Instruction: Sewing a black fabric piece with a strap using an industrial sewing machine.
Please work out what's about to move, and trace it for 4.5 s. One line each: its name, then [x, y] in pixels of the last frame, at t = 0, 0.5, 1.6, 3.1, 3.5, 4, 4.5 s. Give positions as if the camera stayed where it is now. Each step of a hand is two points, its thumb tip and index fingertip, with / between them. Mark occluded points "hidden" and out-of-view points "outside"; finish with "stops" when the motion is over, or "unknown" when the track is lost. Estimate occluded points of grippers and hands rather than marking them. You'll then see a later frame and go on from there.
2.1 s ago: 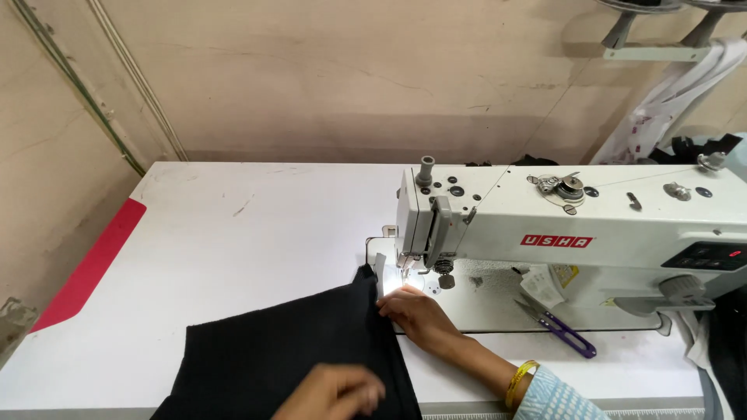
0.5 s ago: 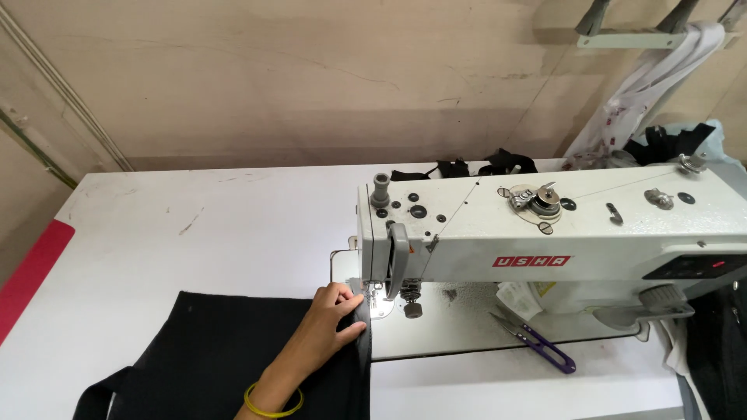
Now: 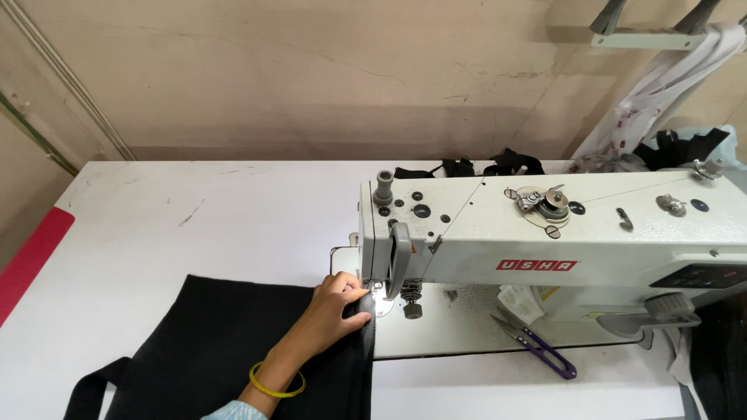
black fabric piece with strap: [239, 356] [243, 351] outside [252, 406] [257, 400] [253, 409] [254, 406]
left hand: [367, 320]/[367, 293] [370, 313]/[365, 290] outside outside outside outside outside/[347, 419]

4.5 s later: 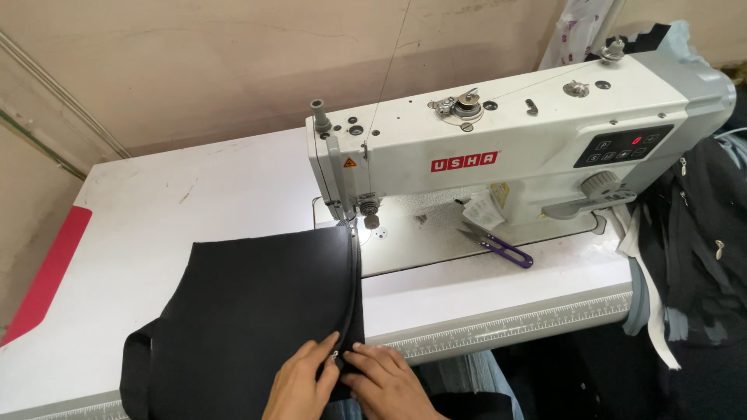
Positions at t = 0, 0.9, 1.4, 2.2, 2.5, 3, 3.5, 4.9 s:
black fabric piece with strap: [253, 333] [255, 334] [256, 340] [263, 335] [265, 326] [267, 298] [265, 285] [265, 285]
left hand: [330, 356]/[333, 332] [356, 373]/[359, 346] [377, 407]/[369, 369] [351, 298]/[347, 263] [350, 282]/[331, 236] [347, 243]/[331, 211] [328, 228]/[324, 216] [355, 255]/[335, 231]
right hand: [358, 389]/[350, 378] [370, 400]/[371, 393] [386, 357]/[365, 341] [402, 354]/[372, 338] [401, 335]/[372, 317] [385, 287]/[366, 276] [390, 309]/[379, 287] [699, 108]/[696, 107]

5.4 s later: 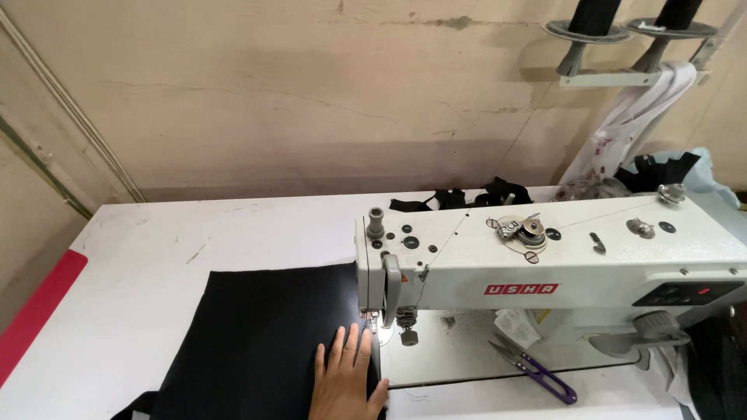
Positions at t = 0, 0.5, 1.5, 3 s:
black fabric piece with strap: [268, 364] [220, 364] [197, 347] [197, 347]
black sewing thread: hidden hidden [364, 341] [365, 317]
left hand: [384, 384]/[365, 328] [339, 370]/[320, 324] [342, 354]/[362, 362] [355, 311]/[349, 298]

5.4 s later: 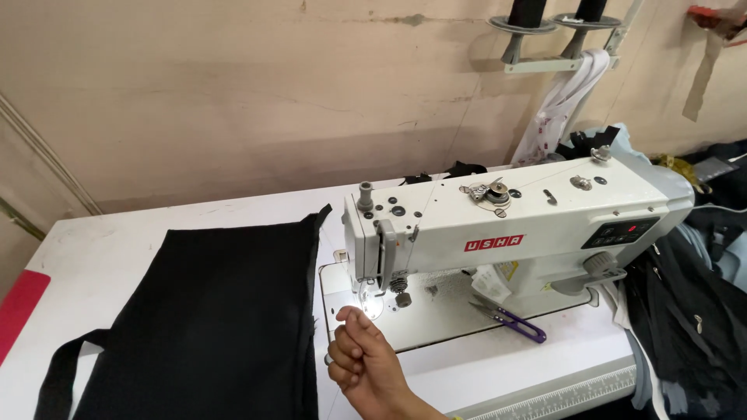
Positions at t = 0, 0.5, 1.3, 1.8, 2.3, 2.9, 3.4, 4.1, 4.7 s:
purple thread snips: [512, 321] [512, 321] [512, 321] [512, 321] [522, 319] outside outside outside [466, 347]
black sewing thread: [356, 303] [359, 304] [426, 386] [398, 374] [387, 381] [389, 383] [384, 384] [384, 386] [351, 320]
right hand: [355, 315]/[342, 320] [360, 311]/[356, 316] [452, 392]/[448, 405] [493, 350]/[489, 346] [517, 331]/[513, 315] outside [419, 410]/outside [417, 405]/outside [469, 360]/[460, 347]

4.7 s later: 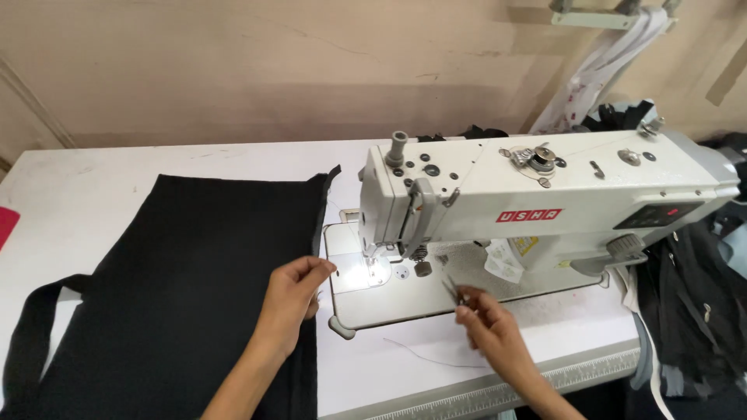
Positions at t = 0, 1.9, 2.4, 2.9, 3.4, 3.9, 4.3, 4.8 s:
purple thread snips: [460, 301] [445, 277] stops
black sewing thread: [340, 267] [377, 265] [376, 265] [376, 259] stops
left hand: [331, 265]/[337, 278] [370, 272]/[353, 277] [369, 273]/[351, 278] [369, 266]/[351, 271] [373, 264]/[360, 273] stops

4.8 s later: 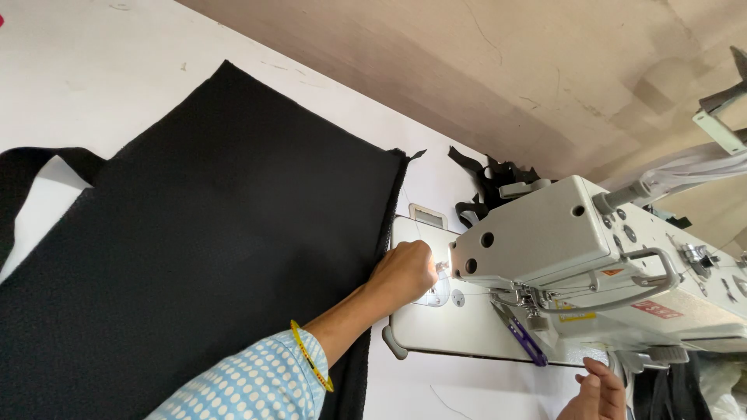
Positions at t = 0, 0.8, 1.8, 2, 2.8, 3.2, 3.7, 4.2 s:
left hand: [423, 273]/[409, 278] [428, 269]/[411, 278] [436, 271]/[417, 278] [433, 274]/[423, 278] [430, 267]/[416, 277] [431, 272]/[418, 277] [427, 268]/[430, 274] [416, 263]/[414, 274]
right hand: [594, 376]/[592, 370] [589, 376]/[586, 372] [441, 286]/[440, 280] [444, 283]/[440, 288] [444, 284]/[445, 279] [442, 285]/[441, 291] [457, 283]/[466, 276] [493, 295]/[507, 277]

